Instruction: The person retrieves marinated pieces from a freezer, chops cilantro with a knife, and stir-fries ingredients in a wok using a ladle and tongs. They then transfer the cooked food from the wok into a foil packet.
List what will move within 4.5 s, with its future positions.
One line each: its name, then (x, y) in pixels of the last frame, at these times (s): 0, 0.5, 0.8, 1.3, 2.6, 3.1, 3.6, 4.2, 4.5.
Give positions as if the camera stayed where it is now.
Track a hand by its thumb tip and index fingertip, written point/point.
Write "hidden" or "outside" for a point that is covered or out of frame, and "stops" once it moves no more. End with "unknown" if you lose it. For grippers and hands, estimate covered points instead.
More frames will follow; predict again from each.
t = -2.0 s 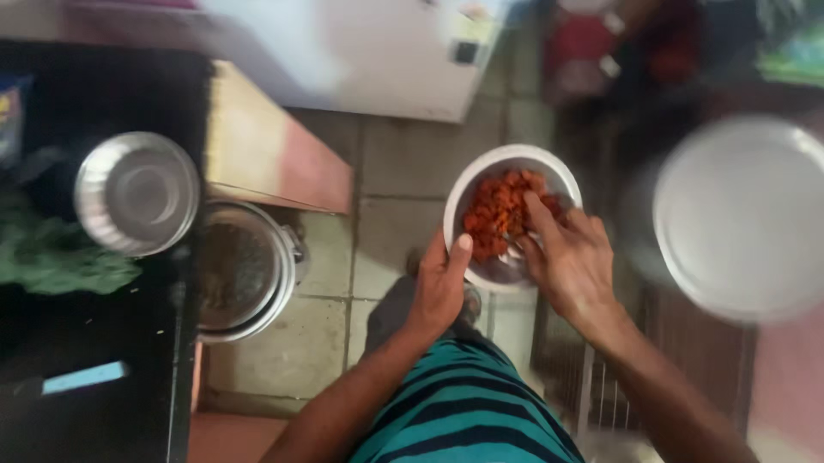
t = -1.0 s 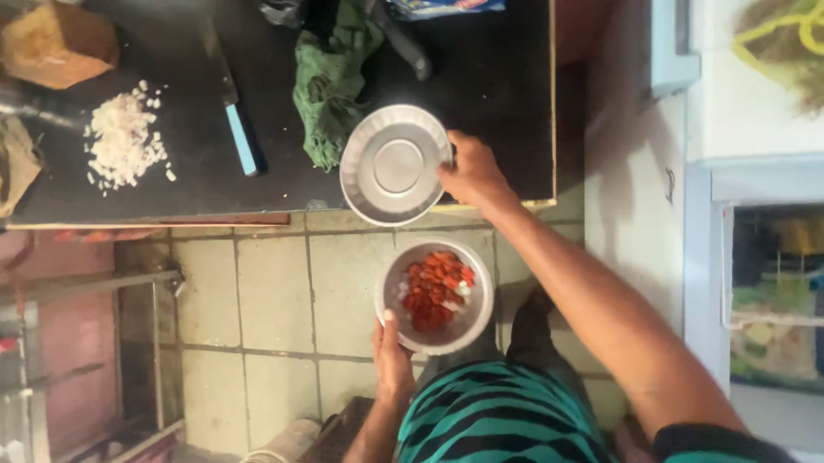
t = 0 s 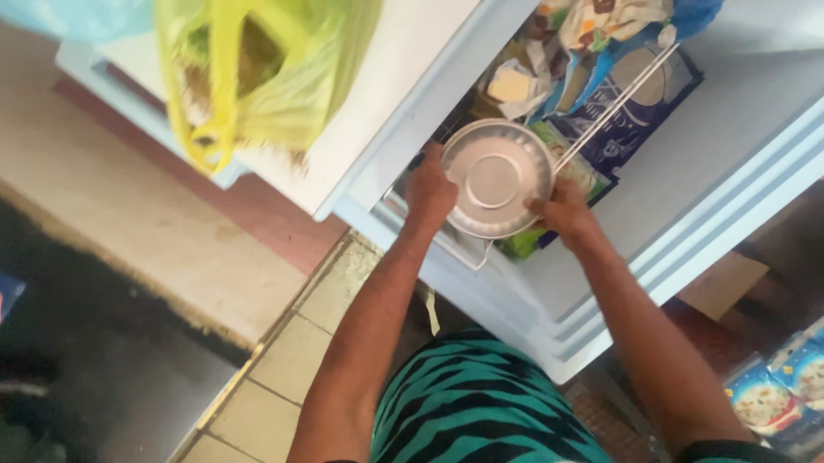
steel bowl of red marinated pieces: (496, 184) (480, 178) (469, 173) (465, 171) (477, 168) (477, 168) (477, 168) hidden hidden
small fluted steel plate: (494, 179) (481, 173) (471, 169) (466, 167) (476, 160) (476, 160) (476, 160) hidden hidden
white chest freezer lid: hidden hidden hidden hidden hidden outside outside (621, 176) (535, 211)
yellow plastic bag of cilantro: (264, 64) (264, 64) (264, 64) (264, 64) (264, 64) (264, 64) (264, 64) outside outside
left hand: (442, 182)/(442, 154) (441, 179)/(431, 148) (433, 189)/(420, 156) (426, 183)/(417, 169) (376, 260)/(367, 242) (368, 372)/(358, 370) (367, 331)/(362, 317) (250, 121)/(228, 88) outside
right hand: (525, 201)/(525, 185) (561, 173)/(570, 151) (574, 178)/(578, 160) (507, 164)/(504, 158) unknown

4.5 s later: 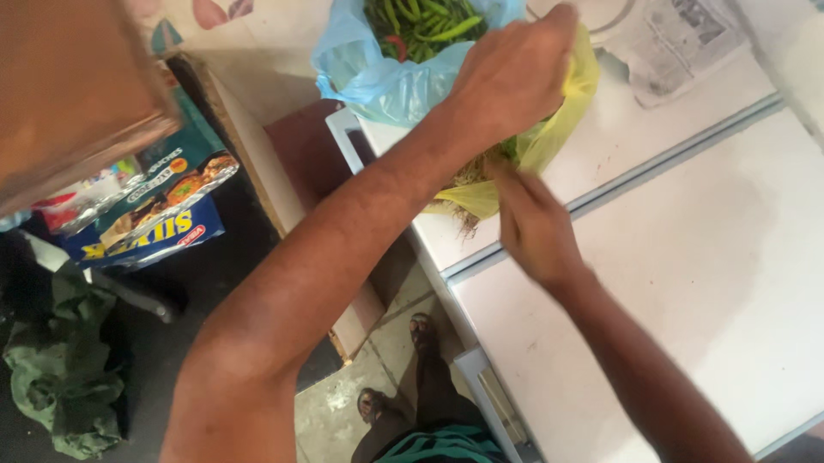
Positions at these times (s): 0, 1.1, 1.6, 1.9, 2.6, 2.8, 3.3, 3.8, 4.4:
yellow plastic bag of cilantro: (534, 122) (529, 132) (520, 114) (535, 126) (533, 141) (532, 136) (542, 144) stops
left hand: (548, 59)/(549, 39) (534, 98)/(559, 41) (506, 193)/(502, 158) (484, 172)/(474, 157) (478, 193)/(494, 174) (513, 174)/(503, 152) (511, 165)/(505, 157) (506, 157)/(487, 125) (514, 172)/(515, 164)
right hand: (510, 205)/(502, 186) (466, 114)/(467, 101) (490, 129)/(501, 115) (513, 119)/(505, 112) (536, 105)/(539, 100) (538, 107)/(545, 102) (571, 109)/(570, 100) (563, 120)/(563, 106) (559, 137)/(550, 117)

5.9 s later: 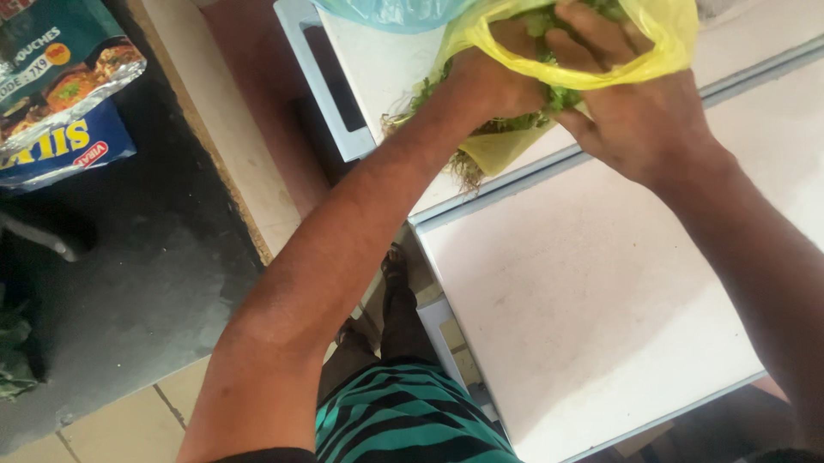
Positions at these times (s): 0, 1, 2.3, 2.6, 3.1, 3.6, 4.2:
yellow plastic bag of cilantro: (560, 58) (576, 36) (551, 33) (545, 57) hidden hidden hidden
handful of cilantro leaves: hidden hidden (589, 119) (557, 169) (197, 396) outside outside
left hand: (541, 95)/(548, 54) (581, 49)/(571, 39) (572, 84)/(586, 38) (518, 195)/(518, 143) (197, 377)/(217, 363) outside outside
right hand: (571, 111)/(563, 39) (589, 61)/(592, 46) (611, 100)/(581, 98) (570, 153)/(545, 136) (195, 388)/(169, 389) outside outside

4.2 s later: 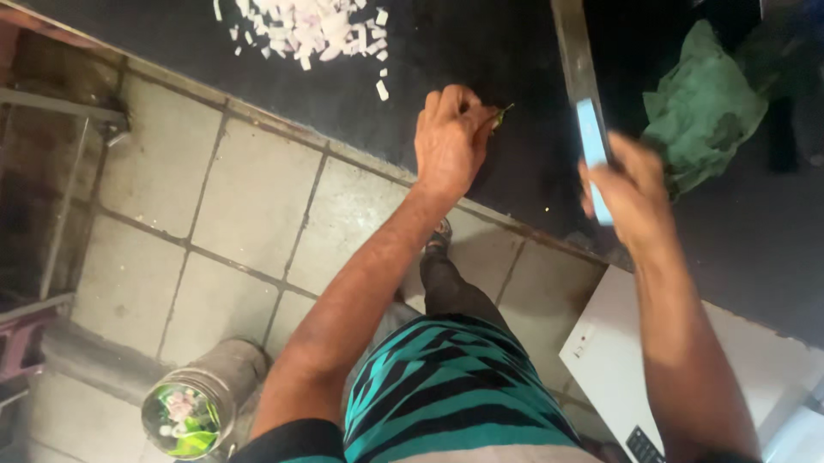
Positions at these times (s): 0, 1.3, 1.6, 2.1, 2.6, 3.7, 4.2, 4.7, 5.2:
handful of cilantro leaves: (492, 118) (500, 113) (502, 106) (495, 111) (495, 111) (349, 265) (115, 159) outside outside
knife with light blue handle: (583, 103) (493, 152) (507, 202) (577, 126) (632, 73) hidden hidden hidden hidden
left hand: (486, 113)/(489, 112) (466, 115)/(471, 111) (469, 127)/(469, 120) (466, 122)/(468, 108) (442, 137)/(442, 117) (270, 317)/(257, 272) outside outside outside
right hand: (577, 166)/(574, 155) (506, 241)/(523, 238) (514, 283)/(529, 278) (569, 200)/(595, 173) (570, 169)/(601, 131) (304, 264)/(277, 260) (9, 172)/outside outside outside

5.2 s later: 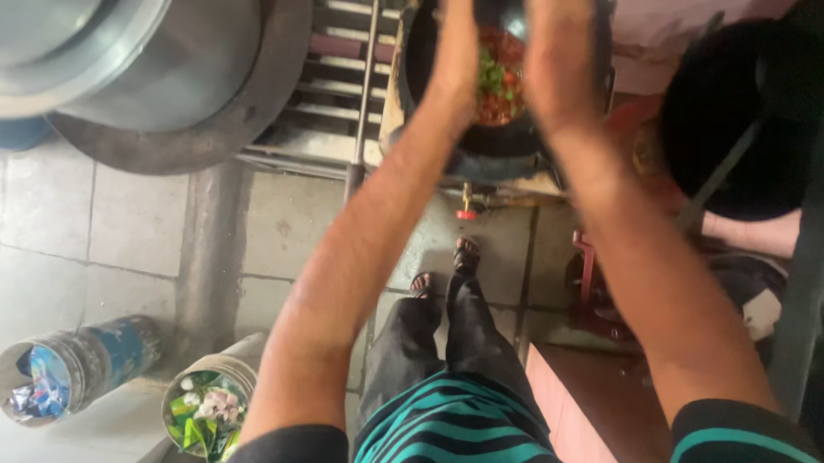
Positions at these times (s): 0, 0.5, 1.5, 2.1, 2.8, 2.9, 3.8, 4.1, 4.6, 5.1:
handful of cilantro leaves: (492, 75) (492, 75) (492, 75) (484, 64) (457, 102) (459, 107) hidden hidden hidden hidden
long-handled steel ladle: (368, 90) (368, 90) (549, 220) (576, 141) (549, 193) (535, 190) (529, 152) (566, 177) (591, 209) (544, 131)
black wok with long handle: (505, 67) (505, 67) (515, 66) (501, 75) (501, 82) (502, 80) (499, 78) (502, 77) (504, 75) (494, 81)
left hand: outside (371, 107)/(355, 71) (391, 258)/(384, 250) (407, 272)/(398, 281) (401, 275)/(391, 277) (401, 274)/(393, 276) (392, 273)/(382, 278) (397, 271)/(389, 274) (395, 273)/(389, 271) (398, 276)/(387, 283)
right hand: outside (436, 43)/outside (559, 342)/(589, 306) (587, 239)/(608, 210) (577, 311)/(565, 312) (576, 326)/(572, 311) (585, 254)/(601, 217) (608, 285)/(619, 262) (614, 350)/(631, 313) (607, 249)/(621, 216)

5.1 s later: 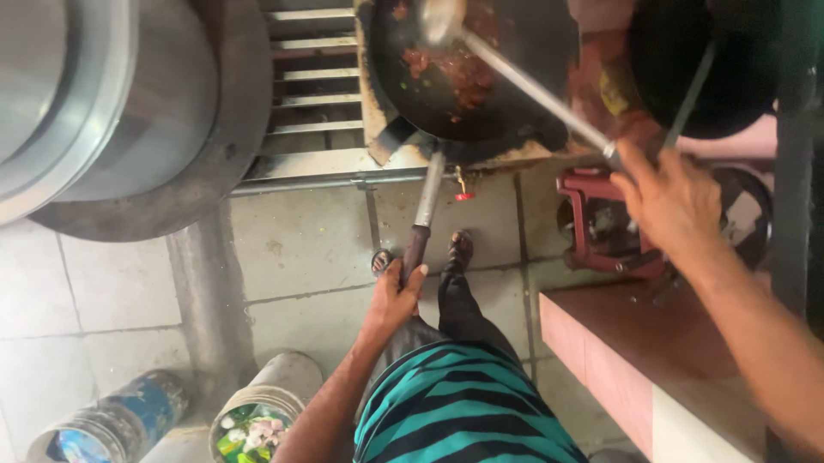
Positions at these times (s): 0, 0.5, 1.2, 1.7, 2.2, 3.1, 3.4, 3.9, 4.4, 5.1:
long-handled steel ladle: (534, 93) (553, 154) (520, 127) (601, 140) (520, 138) (569, 111) (369, 107) (323, 121) (323, 121) hidden
black wok with long handle: (470, 51) (472, 43) (479, 35) (472, 37) (477, 39) (473, 32) (471, 52) (471, 52) (471, 52) hidden
left hand: (429, 267)/(420, 276) (429, 263)/(422, 269) (432, 265)/(422, 263) (430, 267)/(419, 261) (431, 267)/(426, 272) (439, 271)/(433, 275) (393, 271)/(388, 263) (246, 230)/(221, 229) (175, 217)/(178, 208) (458, 416)/(450, 396)
right hand: (625, 194)/(632, 160) (618, 243)/(607, 238) (610, 217)/(619, 182) (680, 270)/(679, 235) (604, 227)/(615, 189) (613, 246)/(612, 227) (418, 210)/(414, 206) (366, 208)/(384, 184) (379, 332)/(381, 315) outside

